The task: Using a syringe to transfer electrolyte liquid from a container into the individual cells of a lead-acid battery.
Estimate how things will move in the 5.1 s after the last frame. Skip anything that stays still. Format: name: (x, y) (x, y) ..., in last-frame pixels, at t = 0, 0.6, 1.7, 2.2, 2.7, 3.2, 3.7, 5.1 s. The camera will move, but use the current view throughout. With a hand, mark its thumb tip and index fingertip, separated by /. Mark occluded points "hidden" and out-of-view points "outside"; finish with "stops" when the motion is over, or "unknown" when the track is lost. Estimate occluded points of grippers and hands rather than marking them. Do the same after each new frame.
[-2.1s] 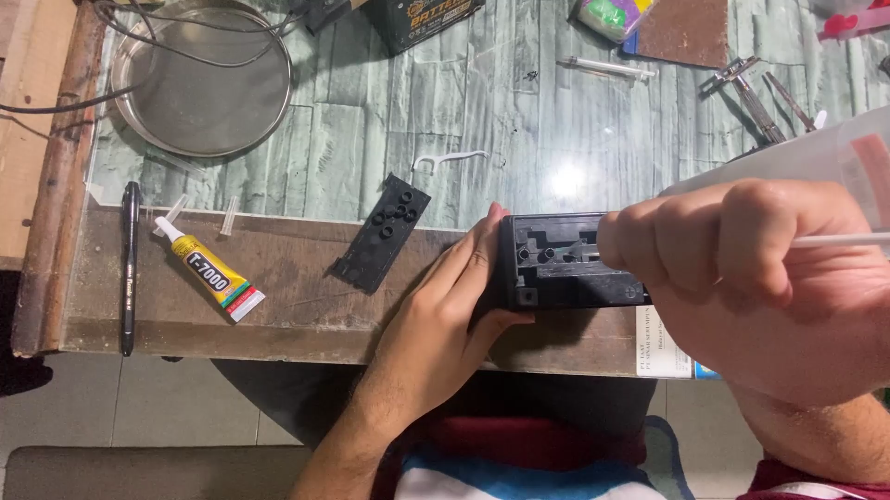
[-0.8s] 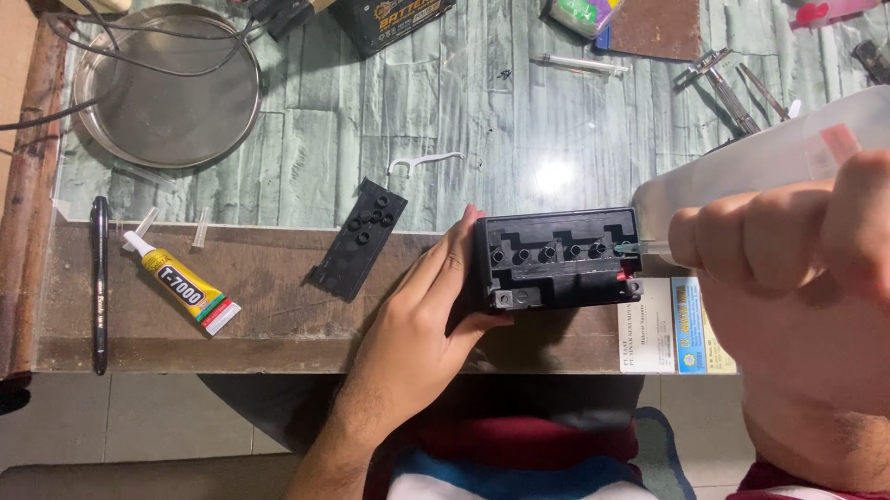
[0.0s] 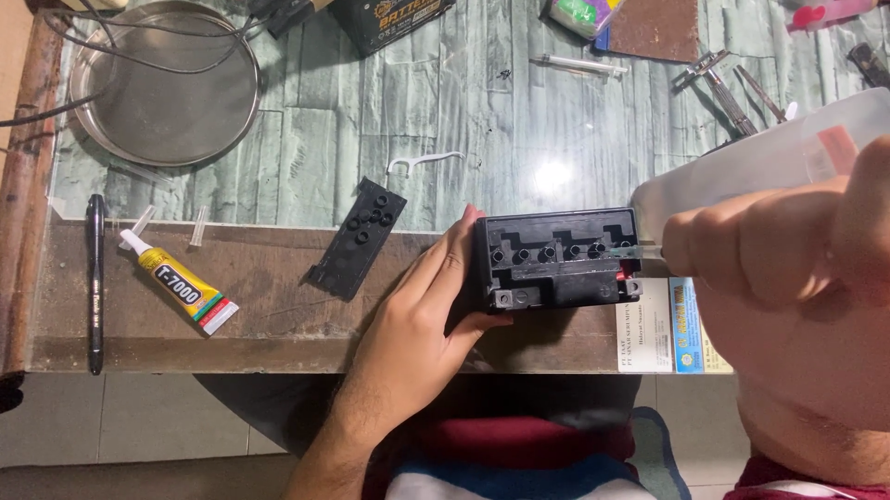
black lead-acid battery with open cells: (559, 258) (557, 260) (552, 261) (558, 259) (590, 257) stops
clear syringe with needle and white plunger: (659, 251) (609, 251) (564, 252) (734, 247) (847, 190) outside outside outside
left hand: (510, 322)/(466, 213) (506, 318)/(469, 215) (501, 317)/(465, 213) (510, 322)/(470, 211) (537, 335)/(473, 203) (800, 196)/(854, 59) outside (877, 131)/outside
right hand: (861, 234)/(843, 271) (806, 220)/(784, 261) (734, 231)/(726, 252) (848, 200)/(878, 276) unknown

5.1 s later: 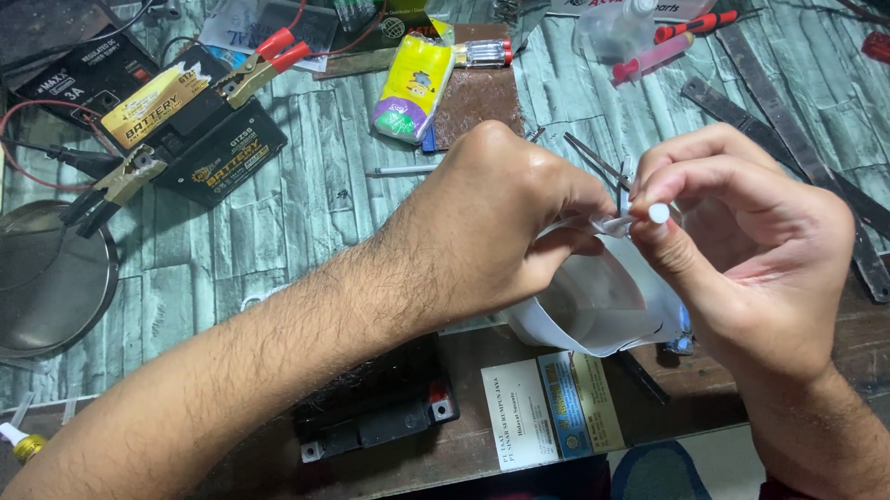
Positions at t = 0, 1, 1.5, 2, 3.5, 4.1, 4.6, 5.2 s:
clear syringe with needle and white plunger: (626, 219) (619, 207) (605, 209) (620, 214) (609, 201) (620, 215) (637, 213) (643, 260)
left hand: (587, 237)/(598, 237) (611, 243)/(631, 205) (612, 230)/(612, 215) (606, 229)/(619, 230) (609, 223)/(608, 214) (608, 236)/(619, 223) (586, 277)/(631, 170) outside/(233, 340)
right hand: (627, 212)/(643, 207) (631, 195)/(640, 189) (621, 198)/(630, 181) (649, 191)/(651, 195) (617, 198)/(615, 186) (637, 208)/(634, 210) (651, 205)/(643, 199) (709, 261)/(701, 254)

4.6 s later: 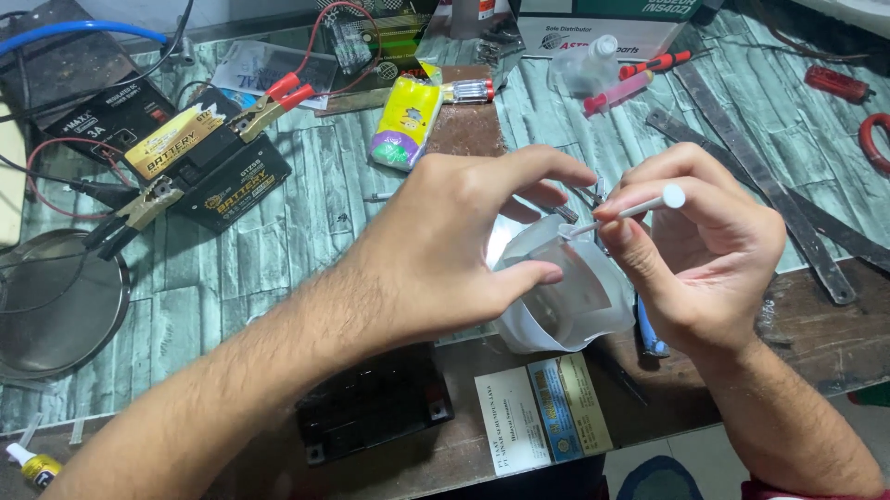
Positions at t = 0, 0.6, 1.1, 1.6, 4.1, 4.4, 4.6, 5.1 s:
black lead-acid battery with open cells: (373, 400) (373, 400) (362, 397) (377, 372) (368, 362) stops
clear syringe with needle and white plunger: (598, 224) (606, 263) hidden hidden hidden hidden (532, 384) (517, 374)
left hand: (559, 279)/(587, 187) outside/(253, 343) (372, 472)/(314, 336) (375, 436)/(340, 341) (375, 417)/(326, 335) stops
right hand: (608, 216)/(603, 212) (658, 260)/(653, 256) unknown

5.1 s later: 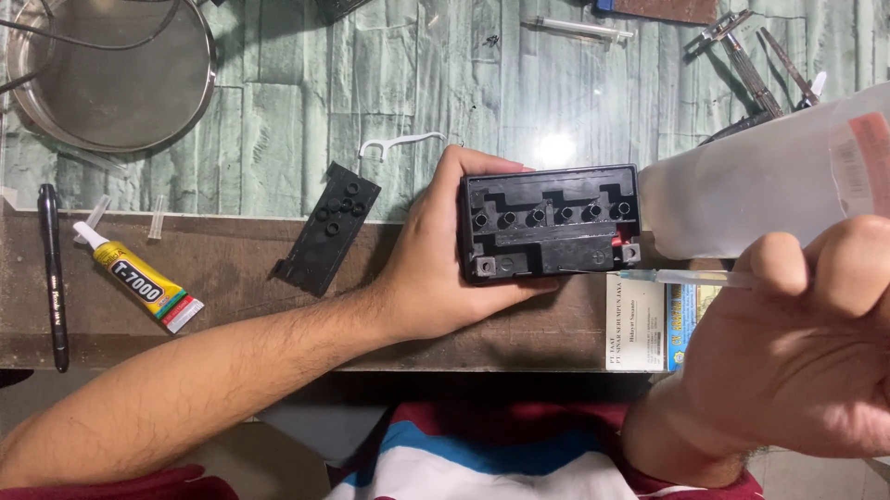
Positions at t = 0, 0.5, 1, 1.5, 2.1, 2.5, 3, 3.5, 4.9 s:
clear syringe with needle and white plunger: (730, 279) (726, 276) (727, 275) (720, 271) (620, 226) (585, 229) (585, 238) (647, 236) (679, 230)
right hand: outside/(887, 380) outside/(877, 368) outside/(877, 364) outside (856, 303)/(823, 275) (879, 302)/(813, 280) (867, 310)/(808, 288) (880, 339)/(857, 331) outside

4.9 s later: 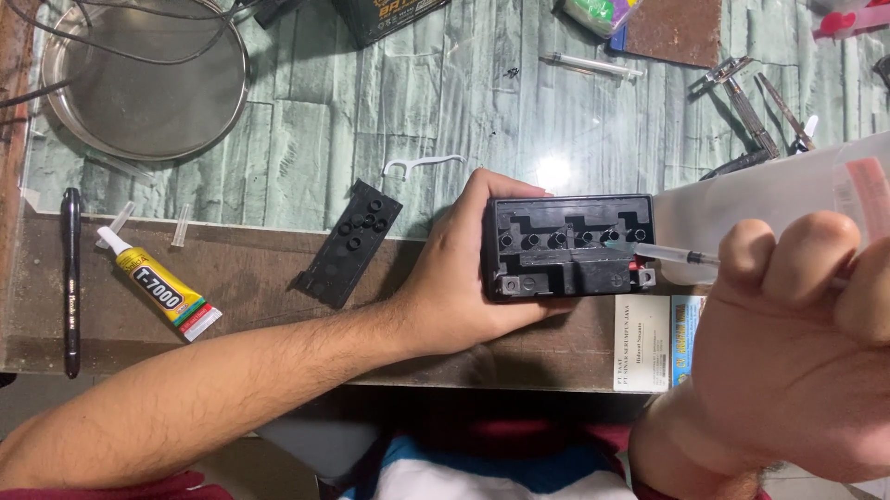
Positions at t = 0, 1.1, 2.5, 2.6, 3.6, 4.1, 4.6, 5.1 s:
clear syringe with needle and white plunger: (695, 257) (723, 259) (686, 257) (682, 257) (888, 306) outside outside outside
left hand: (568, 308)/(533, 207) (570, 307)/(535, 205) (571, 310)/(534, 204) (568, 310)/(533, 202) (588, 300)/(554, 190) (588, 301)/(557, 192) (594, 302)/(565, 188) (596, 299)/(565, 192)
right hand: outside/(889, 167) outside/(882, 351) outside/(857, 359) (880, 351)/(854, 368) outside unknown

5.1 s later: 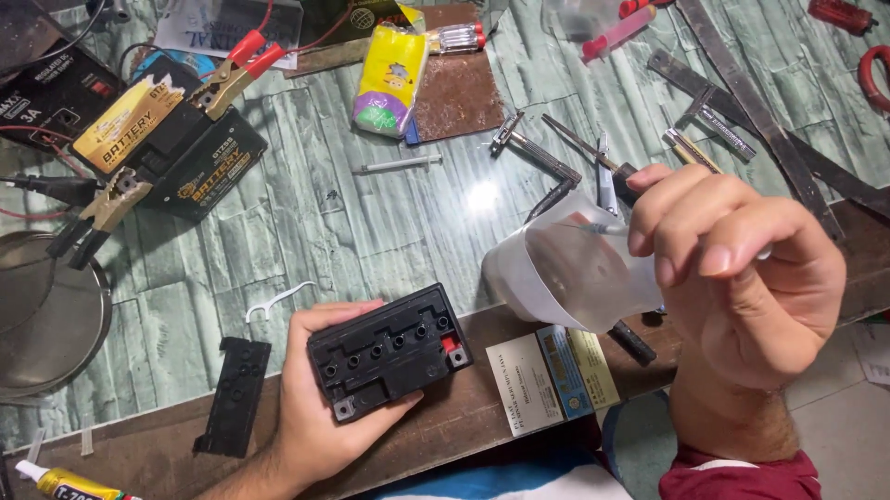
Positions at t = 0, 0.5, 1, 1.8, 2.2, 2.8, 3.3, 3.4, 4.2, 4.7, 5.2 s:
clear syringe with needle and white plunger: (626, 231) (595, 228) (588, 222) (574, 228) (591, 223) (584, 228) (603, 234) (600, 238) (601, 284) (590, 243) (565, 274)
right hand: (729, 262)/(711, 273) (667, 249)/(642, 262) (658, 260)/(638, 292) (651, 259)/(627, 291) (657, 257)/(648, 283) (649, 269)/(641, 293) (632, 255)/(623, 261) (632, 253)/(628, 257) (643, 290)/(635, 291) (626, 239)/(625, 245) (601, 249)/(600, 270)

